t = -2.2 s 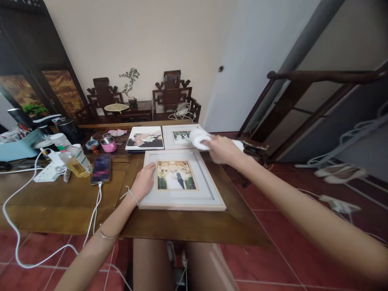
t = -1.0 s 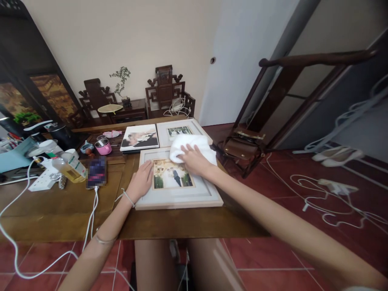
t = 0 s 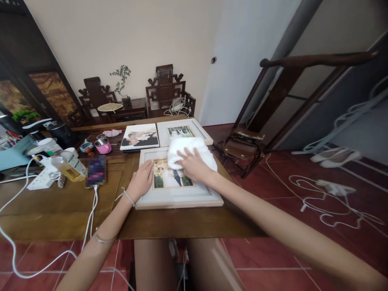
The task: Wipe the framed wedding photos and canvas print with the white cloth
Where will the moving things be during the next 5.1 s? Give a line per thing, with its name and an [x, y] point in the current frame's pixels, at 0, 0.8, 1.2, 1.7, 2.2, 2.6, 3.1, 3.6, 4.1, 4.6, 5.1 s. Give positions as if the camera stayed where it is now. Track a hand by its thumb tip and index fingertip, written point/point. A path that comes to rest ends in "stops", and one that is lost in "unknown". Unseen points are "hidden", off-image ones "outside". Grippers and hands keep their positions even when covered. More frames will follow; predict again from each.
white cloth: [191, 154] [189, 146] [201, 195] [185, 148] [191, 205] [184, 147] [196, 202] [189, 143] [196, 192] [188, 148] [199, 198]
right hand: [188, 169]/[175, 164] [186, 161]/[174, 155] [210, 217]/[181, 215] [181, 162]/[169, 156] [204, 227]/[173, 225] [181, 160]/[168, 154] [206, 221]/[178, 223] [184, 156]/[173, 149] [204, 205]/[176, 206] [188, 158]/[173, 154] [216, 221]/[179, 216]

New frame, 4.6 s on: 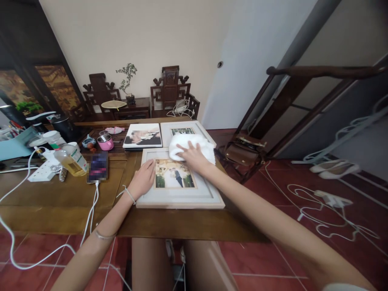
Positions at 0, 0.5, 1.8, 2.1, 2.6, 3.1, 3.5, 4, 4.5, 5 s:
white cloth: [192, 149] [201, 199] [193, 142] [185, 158] [189, 177] [183, 168] [194, 181] [171, 163] [211, 186] [165, 149]
left hand: [155, 170]/[157, 162] [155, 171]/[157, 162] [154, 171]/[156, 162] [154, 170]/[157, 162] [154, 171]/[157, 162] [155, 170]/[157, 162] [155, 171]/[157, 163] [148, 161]/[149, 154] [155, 170]/[157, 163] [152, 172]/[160, 167]
right hand: [191, 159]/[176, 154] [217, 223]/[180, 216] [193, 156]/[176, 150] [189, 172]/[168, 169] [199, 197]/[171, 187] [187, 182]/[164, 180] [204, 200]/[174, 196] [169, 177]/[150, 174] [226, 210]/[193, 205] [167, 162]/[156, 158]

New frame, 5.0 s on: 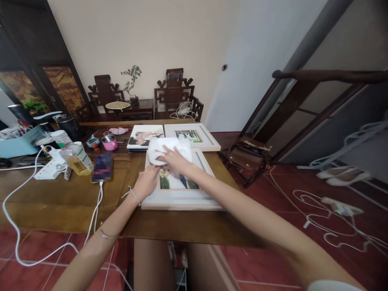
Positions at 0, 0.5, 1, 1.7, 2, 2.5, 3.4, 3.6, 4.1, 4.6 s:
white cloth: [170, 150] [206, 153] [219, 189] [216, 187] [205, 189] [201, 158] [224, 193] [209, 192] [200, 155] [180, 152]
left hand: [156, 173]/[164, 168] [150, 178]/[161, 165] [150, 177]/[161, 165] stops
right hand: [172, 164]/[160, 159] [208, 164]/[189, 164] [229, 212]/[197, 200] [221, 210]/[192, 200] [209, 211]/[182, 199] [199, 172]/[185, 166] [229, 218]/[199, 207] [211, 218]/[185, 207] [196, 168]/[181, 161] [174, 164]/[167, 162]

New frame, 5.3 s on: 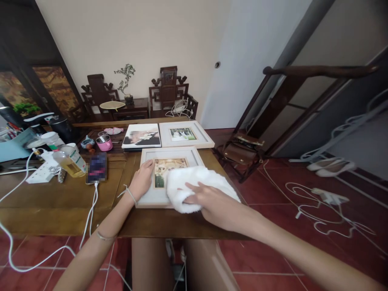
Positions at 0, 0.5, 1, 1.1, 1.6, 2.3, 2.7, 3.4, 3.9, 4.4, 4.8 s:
white cloth: [199, 188] [190, 159] [186, 169] [185, 154] [187, 193] [171, 171] [187, 191] [197, 148] [212, 197] [186, 158] [197, 209]
left hand: [146, 174]/[156, 164] [146, 175]/[156, 164] [147, 174]/[156, 164] [147, 174]/[156, 163] [147, 174]/[156, 164] [145, 158]/[147, 152] [150, 167]/[155, 162] [145, 176]/[157, 168] [145, 177]/[156, 166] [145, 176]/[156, 164] [149, 173]/[156, 163]
right hand: [209, 206]/[182, 205] [191, 174]/[174, 171] [187, 183]/[167, 177] [181, 169]/[166, 164] [192, 215]/[166, 212] [164, 189]/[150, 185] [189, 216]/[167, 208] [197, 160]/[184, 155] [216, 219]/[188, 208] [182, 173]/[168, 167] [210, 238]/[177, 233]

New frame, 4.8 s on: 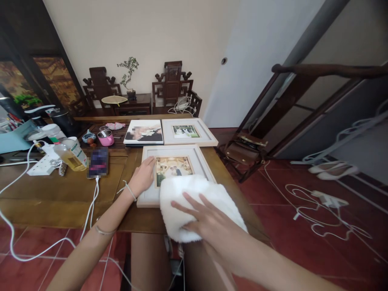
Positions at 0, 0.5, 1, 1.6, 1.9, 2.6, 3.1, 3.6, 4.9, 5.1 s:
white cloth: [199, 207] [194, 137] [204, 202] [193, 146] [205, 185] [189, 153] [193, 187] [174, 150] [185, 150] [171, 156]
left hand: [151, 169]/[157, 159] [151, 168]/[157, 159] [152, 168]/[157, 159] [151, 167]/[157, 159] [151, 168]/[157, 159] [151, 168]/[157, 159] [151, 168]/[157, 159] [152, 167]/[159, 160] [159, 164]/[158, 152] [156, 160]/[155, 148]
right hand: [211, 236]/[177, 229] [194, 152]/[178, 148] [219, 227]/[182, 215] [193, 156]/[177, 152] [210, 205]/[181, 199] [186, 168]/[172, 162] [196, 207]/[170, 198] [170, 162]/[157, 158] [176, 163]/[165, 157] [163, 172]/[149, 168]

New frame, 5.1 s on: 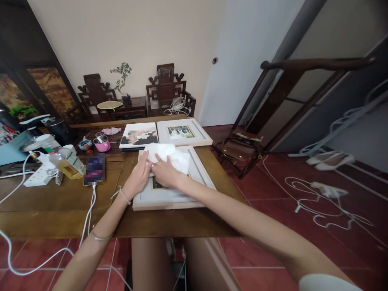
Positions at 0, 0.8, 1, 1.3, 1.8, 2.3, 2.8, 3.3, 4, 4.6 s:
white cloth: [167, 159] [219, 183] [198, 185] [206, 187] [199, 149] [218, 189] [181, 199] [194, 144] [173, 147] [216, 200]
left hand: [151, 164]/[150, 152] [153, 170]/[156, 165] [147, 172]/[154, 163] [145, 174]/[154, 163] [145, 174]/[154, 163] [146, 174]/[154, 162] [147, 173]/[153, 163] [145, 174]/[153, 163] [143, 177]/[154, 163] [143, 177]/[154, 164]
right hand: [159, 175]/[146, 172] [225, 206]/[199, 202] [204, 207]/[180, 203] [206, 211]/[185, 203] [202, 160]/[187, 157] [219, 208]/[199, 201] [169, 219]/[159, 214] [206, 164]/[189, 157] [174, 155]/[167, 156] [226, 223]/[199, 216]

